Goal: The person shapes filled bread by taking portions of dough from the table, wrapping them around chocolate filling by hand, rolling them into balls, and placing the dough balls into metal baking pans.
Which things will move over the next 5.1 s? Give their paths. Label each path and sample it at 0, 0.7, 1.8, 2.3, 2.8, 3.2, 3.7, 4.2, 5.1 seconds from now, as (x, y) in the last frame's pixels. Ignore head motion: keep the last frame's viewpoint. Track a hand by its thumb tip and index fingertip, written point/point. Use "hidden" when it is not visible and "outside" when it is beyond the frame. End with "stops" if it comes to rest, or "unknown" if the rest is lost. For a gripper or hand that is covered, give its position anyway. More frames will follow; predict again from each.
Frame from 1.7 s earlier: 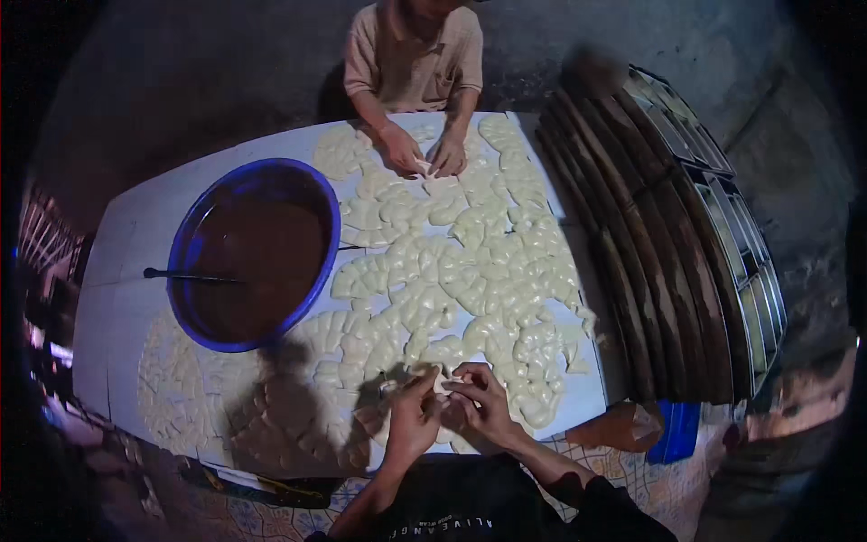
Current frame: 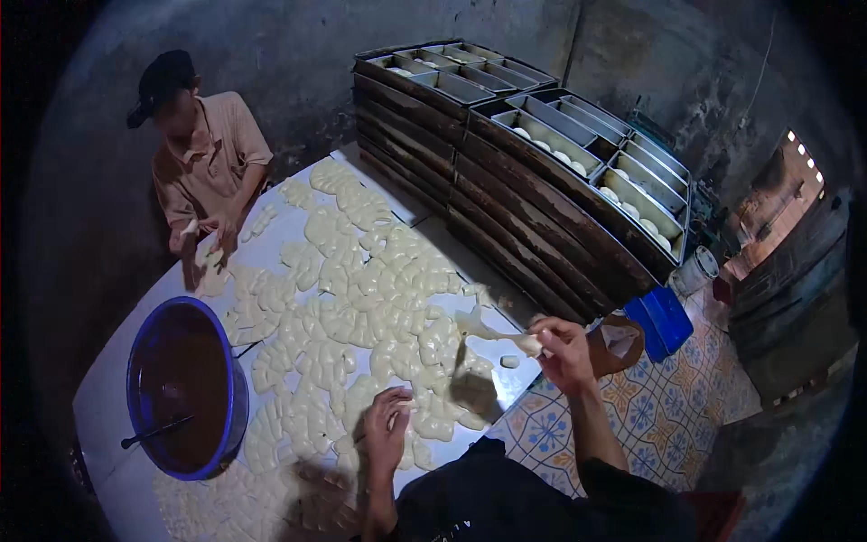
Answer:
pale dough piece: (405, 404) (455, 320) (453, 276) (471, 258) (317, 281) (385, 372) (384, 389) (386, 418) (399, 407)
left hand: (411, 408)/(401, 385) (455, 324)/(458, 314) (458, 280)/(466, 270) (477, 264)/(488, 241) (318, 282)/(326, 240) (396, 383)/(377, 340) (382, 395)/(375, 371) (392, 420)/(386, 414) (398, 416)/(387, 388)
right hand: (547, 328)/(534, 328) (564, 335)/(561, 322) (494, 358)/(506, 311) (457, 314)/(453, 311) (487, 284)/(481, 275) (462, 319)/(451, 307) (398, 381)/(382, 368) (469, 327)/(468, 322) (394, 424)/(377, 408)

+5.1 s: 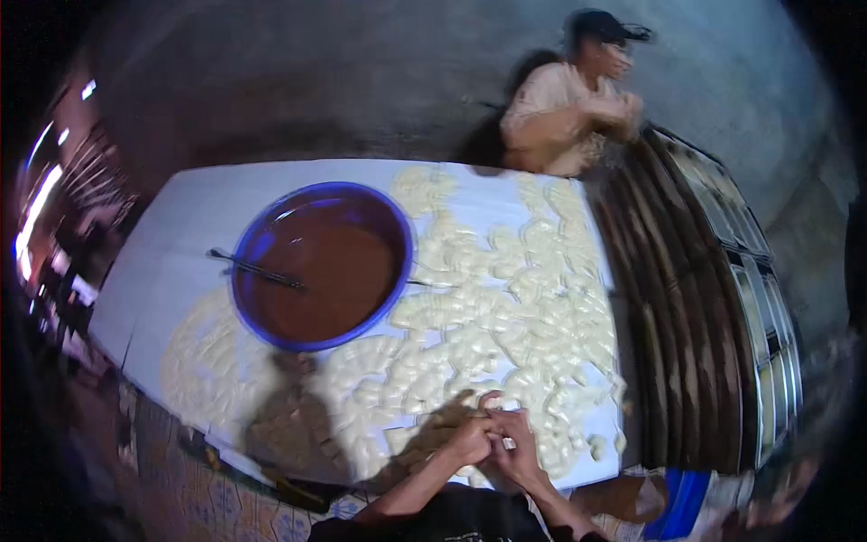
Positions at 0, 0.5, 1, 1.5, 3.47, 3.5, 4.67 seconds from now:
pale dough piece: (504, 423) (466, 409) (483, 397) (351, 322) (586, 405) (583, 403) (578, 449)
left hand: (493, 428)/(504, 401) (464, 410)/(466, 411) (407, 395)/(472, 388) (358, 273)/(357, 312) (587, 409)/(588, 399) (584, 404)/(587, 393) (579, 425)/(591, 431)
right hand: (491, 433)/(492, 412) (472, 408)/(473, 393) (478, 411)/(468, 363) (469, 390)/(467, 356) (595, 444)/(602, 422) (593, 445)/(600, 422) (781, 393)/(787, 379)

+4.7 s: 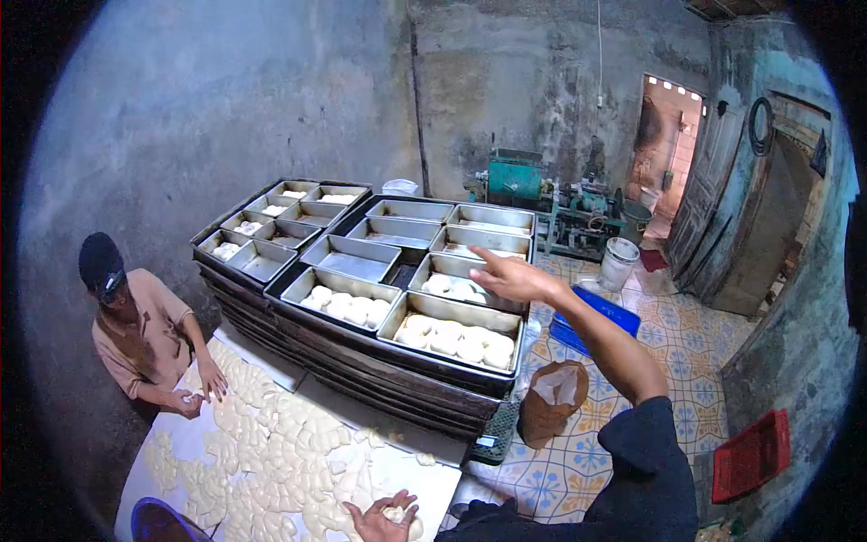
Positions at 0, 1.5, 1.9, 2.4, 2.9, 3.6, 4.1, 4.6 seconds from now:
pale dough piece: hidden outside outside outside (364, 527) (377, 531) (384, 534) (412, 539)
left hand: (365, 506)/(385, 493) outside outside outside (357, 527)/(363, 523) (364, 533)/(373, 532) (376, 529)/(379, 531) (409, 541)/(387, 520)
right hand: (470, 274)/(471, 248) outside/(281, 513) outside/(291, 526) outside/(311, 538) (363, 515)/(359, 515) (379, 528)/(366, 515) (383, 532)/(376, 526) (415, 531)/(388, 519)

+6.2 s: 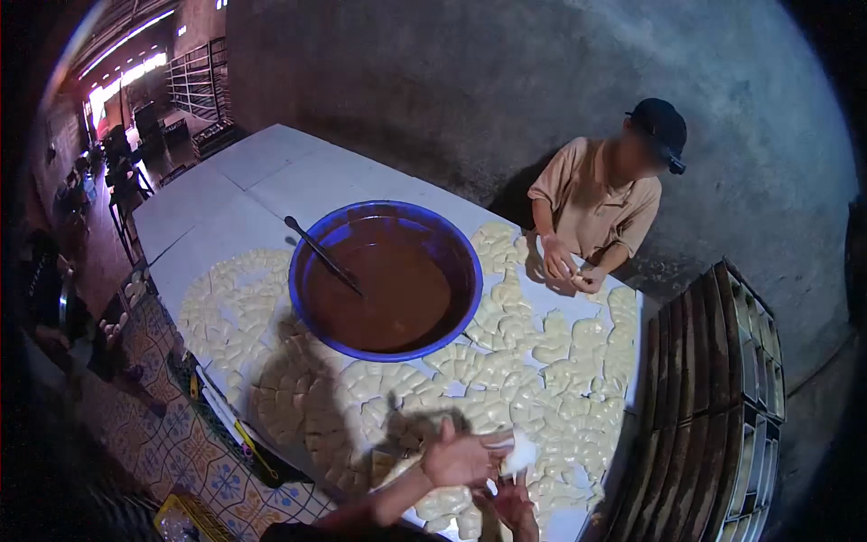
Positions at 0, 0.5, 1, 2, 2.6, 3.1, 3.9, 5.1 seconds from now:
pale dough piece: (516, 454) (397, 341) (482, 447) (512, 532) hidden hidden hidden hidden
left hand: (461, 418)/(506, 433) (440, 307)/(422, 318) (491, 430)/(494, 433) (517, 530)/(528, 496) (505, 520)/(516, 501) (481, 502)/(486, 493) (526, 502)/(531, 495) (515, 498)/(521, 493)
right hand: (526, 491)/(513, 453) (509, 480)/(514, 448) (505, 456)/(495, 444) (520, 530)/(526, 520) outside/(558, 530) (521, 540)/(544, 528) outside outside

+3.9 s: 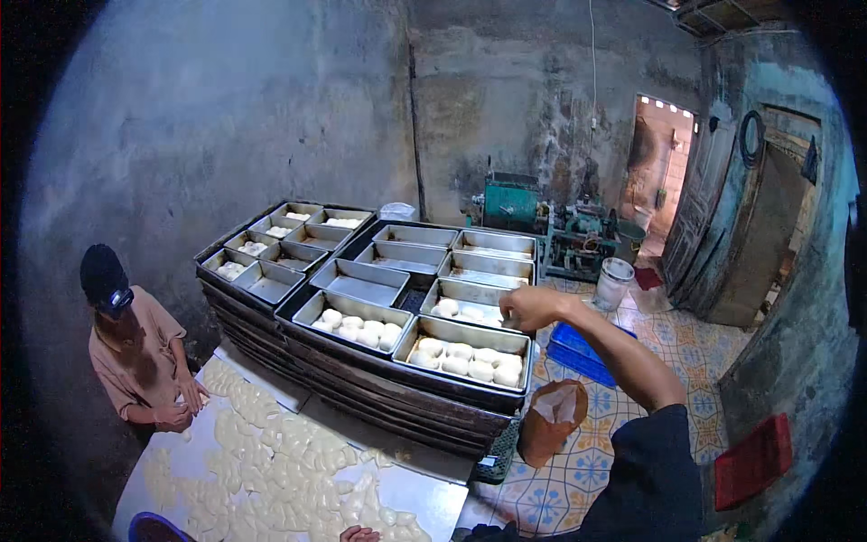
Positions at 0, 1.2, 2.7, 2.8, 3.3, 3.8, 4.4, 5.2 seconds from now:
small filled dough ball: (508, 320) (473, 315) hidden hidden hidden hidden hidden hidden
left hand: (364, 536)/(360, 528) (364, 540)/(360, 534) (363, 534)/(357, 526) (362, 527)/(357, 518) (338, 472)/(335, 461) (319, 510)/(310, 482) (302, 536)/(283, 529) outside/(351, 538)
right hand: (512, 321)/(508, 310) (490, 319)/(484, 313) (333, 291)/(360, 292) (337, 289)/(360, 297) (462, 268)/(475, 274) (404, 493)/(388, 481) outside (363, 540)/(350, 533)

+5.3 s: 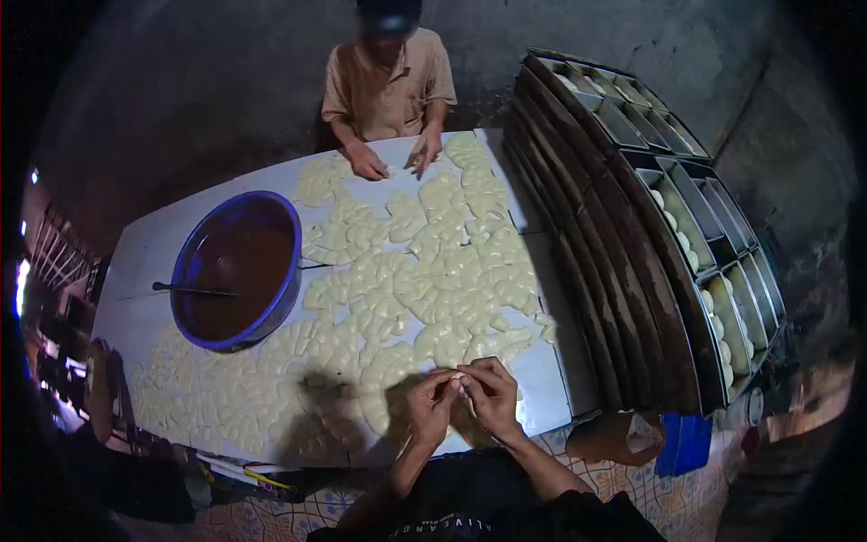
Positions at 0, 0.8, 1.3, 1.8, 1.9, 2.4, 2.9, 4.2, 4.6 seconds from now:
pale dough piece: (458, 381) (411, 363) (384, 352) (442, 389) (449, 399) (479, 398) (526, 391) (534, 390) (534, 390)
pale dough piece: hidden hidden hidden hidden hidden hidden hidden (531, 366) (581, 347)
left hand: (457, 378)/(458, 370) (258, 261)/(260, 275) (307, 312)/(358, 322) (435, 393)/(435, 384) (444, 393)/(447, 394) (480, 413)/(474, 394) (453, 389)/(453, 368) (509, 380)/(511, 367) (387, 356)/(403, 373)
right hand: (464, 376)/(461, 363) (398, 381)/(402, 328) (397, 350)/(385, 347) (449, 393)/(448, 375) (456, 397)/(453, 384) (485, 404)/(491, 382) (539, 379)/(554, 353) (530, 365)/(542, 359) (607, 325)/(597, 321)

